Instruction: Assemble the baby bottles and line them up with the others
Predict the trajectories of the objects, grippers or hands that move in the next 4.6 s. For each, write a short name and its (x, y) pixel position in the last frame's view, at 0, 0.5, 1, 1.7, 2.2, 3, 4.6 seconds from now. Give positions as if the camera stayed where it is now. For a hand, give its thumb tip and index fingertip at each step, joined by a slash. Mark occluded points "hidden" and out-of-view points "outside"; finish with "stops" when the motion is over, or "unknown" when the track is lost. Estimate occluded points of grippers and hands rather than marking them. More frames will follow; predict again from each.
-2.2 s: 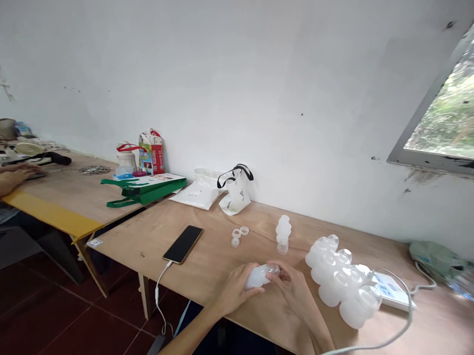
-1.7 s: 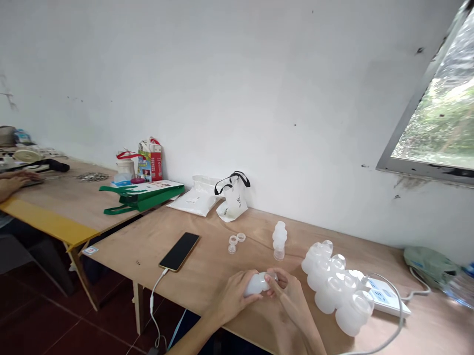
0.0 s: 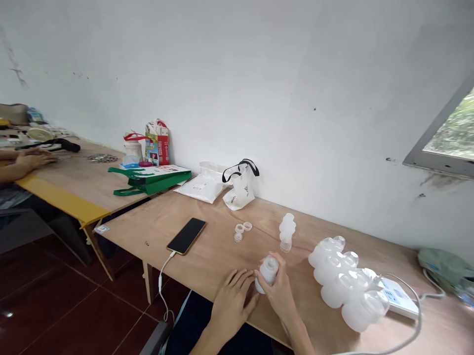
frosted baby bottle with clear cap: (267, 273) (266, 271) (268, 274) (304, 294) (322, 300) (289, 284) hidden
left hand: (257, 296)/(258, 277) (252, 293)/(257, 277) (256, 274)/(265, 265) (257, 279)/(262, 272) (257, 278)/(263, 272) (258, 283)/(264, 271) unknown
right hand: (258, 271)/(266, 255) (257, 272)/(264, 253) (262, 268)/(267, 257) (297, 270)/(300, 279) (322, 266)/(316, 267) (288, 260)/(285, 261) (364, 275)/(370, 275)

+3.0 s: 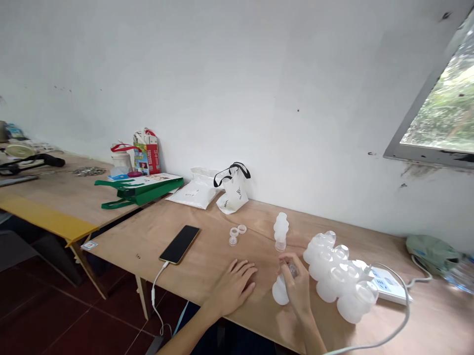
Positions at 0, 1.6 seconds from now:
right hand: (281, 260)/(279, 261) (352, 267)/(357, 267)

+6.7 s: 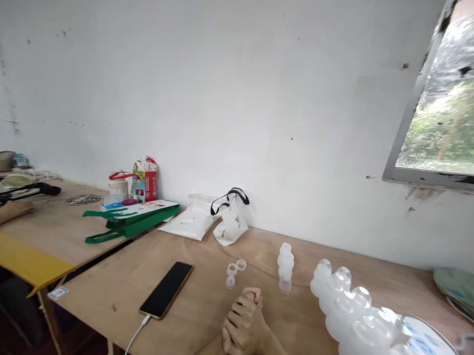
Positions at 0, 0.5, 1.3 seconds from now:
right hand: (226, 329)/(231, 335) (242, 296)/(234, 289) (269, 291)/(266, 291)

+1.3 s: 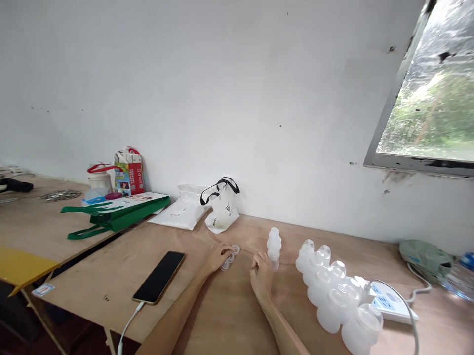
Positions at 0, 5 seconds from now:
right hand: (258, 271)/(255, 272) outside

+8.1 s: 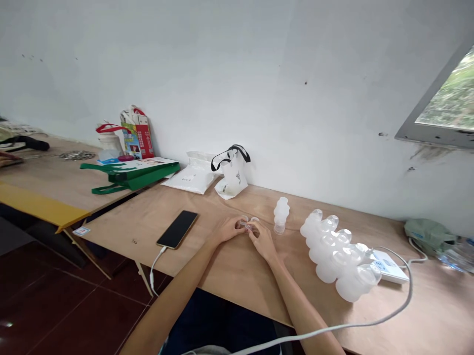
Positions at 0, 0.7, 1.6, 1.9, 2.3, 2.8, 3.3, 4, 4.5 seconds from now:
left hand: (248, 229)/(247, 225) (247, 226)/(245, 229) (248, 226)/(244, 229) (248, 226)/(244, 229) (248, 226)/(244, 229) (249, 225)/(244, 229) (246, 228)/(246, 225) (240, 225)/(244, 225) (243, 219)/(241, 221)

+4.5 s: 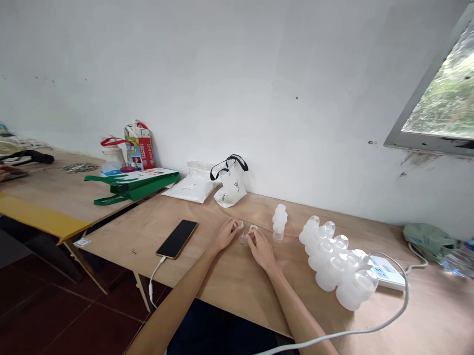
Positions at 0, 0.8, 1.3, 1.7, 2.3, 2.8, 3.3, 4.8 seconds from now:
white screw ring: (239, 224) (237, 224) (239, 225) (238, 223) (240, 228) (241, 232) hidden (241, 244)
white screw ring: (253, 229) (253, 229) (248, 231) (245, 231) (247, 234) (247, 235) (252, 234) (244, 237)
left hand: (241, 227)/(240, 229) (238, 227)/(240, 222) (242, 226)/(243, 222) (242, 227)/(239, 222) (243, 231)/(242, 227) (244, 228)/(246, 229) (251, 242)/(250, 240) (245, 253)/(245, 241)
right hand: (248, 236)/(247, 238) (261, 243)/(252, 230) (255, 241)/(249, 229) (255, 243)/(248, 229) (255, 243)/(247, 229) (254, 243)/(246, 231) (251, 242)/(251, 234) (260, 231)/(256, 228)

